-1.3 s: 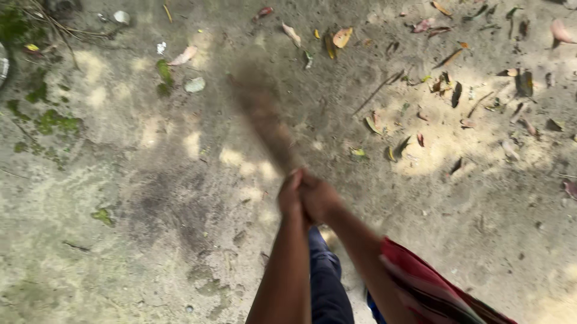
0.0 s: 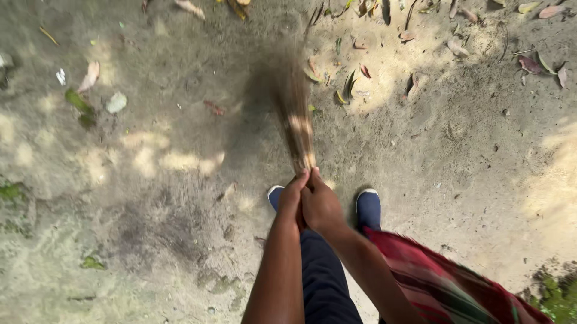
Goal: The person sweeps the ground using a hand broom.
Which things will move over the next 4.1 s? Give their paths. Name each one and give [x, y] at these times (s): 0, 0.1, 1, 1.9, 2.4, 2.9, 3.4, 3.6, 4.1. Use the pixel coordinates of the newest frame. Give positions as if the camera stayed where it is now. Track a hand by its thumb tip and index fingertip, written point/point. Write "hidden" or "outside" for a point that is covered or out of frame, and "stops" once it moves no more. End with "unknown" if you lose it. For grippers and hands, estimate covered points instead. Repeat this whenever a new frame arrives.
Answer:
straw hand broom: [298, 124] [308, 110] [181, 134] [171, 43] outside [80, 75] outside outside outside
left hand: [304, 170]/[313, 172] [307, 165]/[316, 163] [217, 154]/[234, 149] [213, 67]/[231, 67] [256, 19]/[266, 27] [128, 83]/[147, 89] [114, 0]/[137, 5] [42, 41]/[69, 39] outside
right hand: [306, 182]/[318, 163] [310, 182]/[321, 161] [226, 160]/[226, 145] [210, 56]/[214, 55] [242, 5]/outside [120, 92]/[131, 97] outside [40, 42]/[56, 45] outside

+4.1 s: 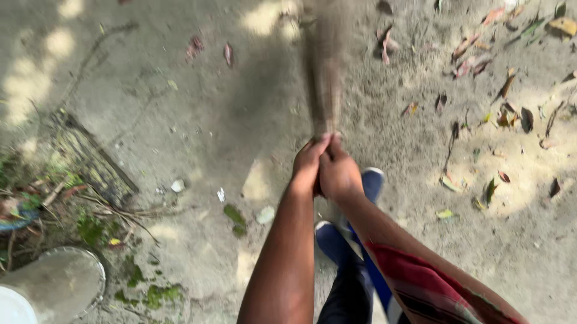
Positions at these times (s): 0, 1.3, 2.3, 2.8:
straw hand broom: [325, 81] [460, 25] [440, 87] [494, 165]
left hand: [322, 139]/[329, 138] [429, 76]/[429, 91] [393, 70]/[387, 77] [443, 140]/[427, 150]
right hand: [323, 153]/[336, 136] [435, 80]/[437, 85] [407, 62]/[403, 59] [444, 128]/[436, 139]

